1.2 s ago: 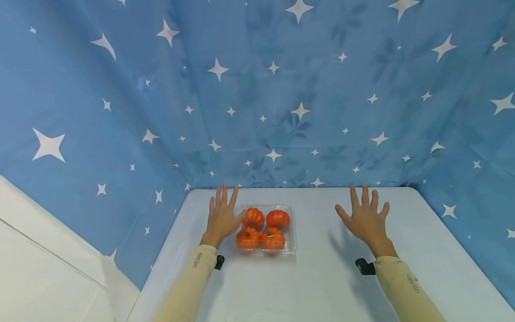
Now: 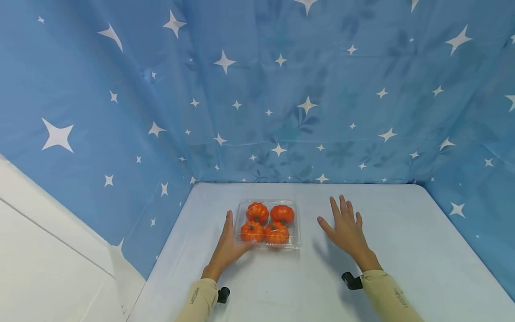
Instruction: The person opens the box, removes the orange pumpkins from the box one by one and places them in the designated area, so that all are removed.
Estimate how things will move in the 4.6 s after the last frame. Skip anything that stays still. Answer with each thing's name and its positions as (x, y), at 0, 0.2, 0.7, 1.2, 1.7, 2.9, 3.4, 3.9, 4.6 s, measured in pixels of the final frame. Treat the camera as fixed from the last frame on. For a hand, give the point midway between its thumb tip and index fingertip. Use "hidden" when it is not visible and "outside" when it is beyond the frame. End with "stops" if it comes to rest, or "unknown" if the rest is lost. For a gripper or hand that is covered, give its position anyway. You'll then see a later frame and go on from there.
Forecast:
left hand: (246, 226) (245, 230) (246, 236) (246, 235) (246, 234) (248, 235) (248, 235) (248, 235) (250, 240)
right hand: (330, 210) (323, 213) (301, 225) (291, 232) (291, 232) (293, 234) (305, 233) (305, 191) (300, 188)

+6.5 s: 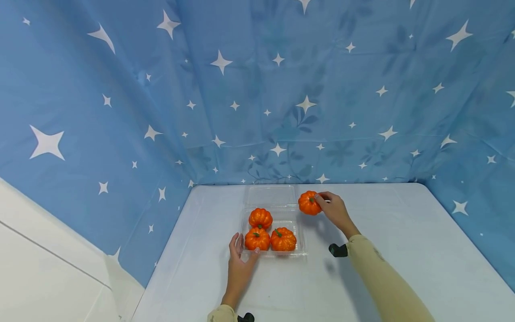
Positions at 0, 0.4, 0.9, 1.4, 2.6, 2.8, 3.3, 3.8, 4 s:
small orange pumpkin: (311, 203) (318, 212) (320, 215) stops
right hand: (321, 196) (330, 206) (333, 211) (333, 199) (280, 201) (270, 206) (261, 215) (264, 212) (266, 209)

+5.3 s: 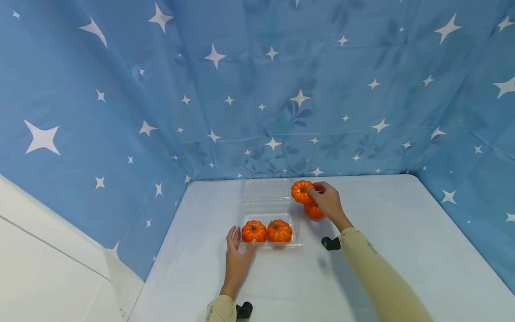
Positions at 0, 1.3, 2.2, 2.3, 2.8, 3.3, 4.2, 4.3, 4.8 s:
small orange pumpkin: (303, 191) (342, 209) stops
right hand: (315, 187) (357, 206) (357, 190) (354, 187) (338, 184) (311, 192) (276, 227) stops

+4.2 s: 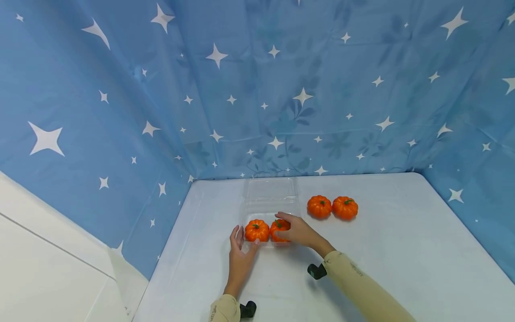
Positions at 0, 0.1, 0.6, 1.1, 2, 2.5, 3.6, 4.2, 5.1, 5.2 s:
small orange pumpkin: (282, 231) (281, 231) (280, 229) (288, 220) (315, 212) (320, 222) (323, 227) stops
right hand: (279, 226) (279, 228) (280, 226) (288, 214) (317, 206) (323, 216) (326, 223) (322, 212) (286, 206) (282, 208)

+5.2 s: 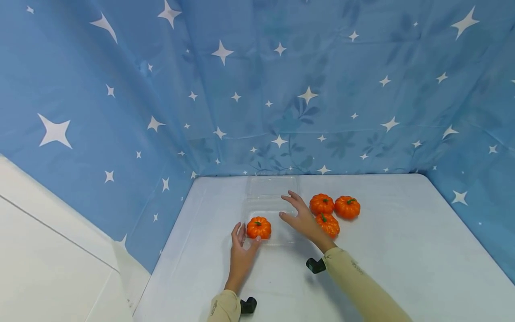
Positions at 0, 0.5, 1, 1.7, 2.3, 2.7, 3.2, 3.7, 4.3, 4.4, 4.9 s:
small orange pumpkin: (258, 228) (258, 228) (259, 229) (262, 223) (275, 216) (283, 212) (296, 209) (309, 208) (330, 208) (334, 208) (351, 216)
right hand: (285, 206) (269, 214) (261, 226) (267, 220) (280, 213) (289, 210) (304, 207) (317, 206) (338, 206) (342, 205) (359, 213)

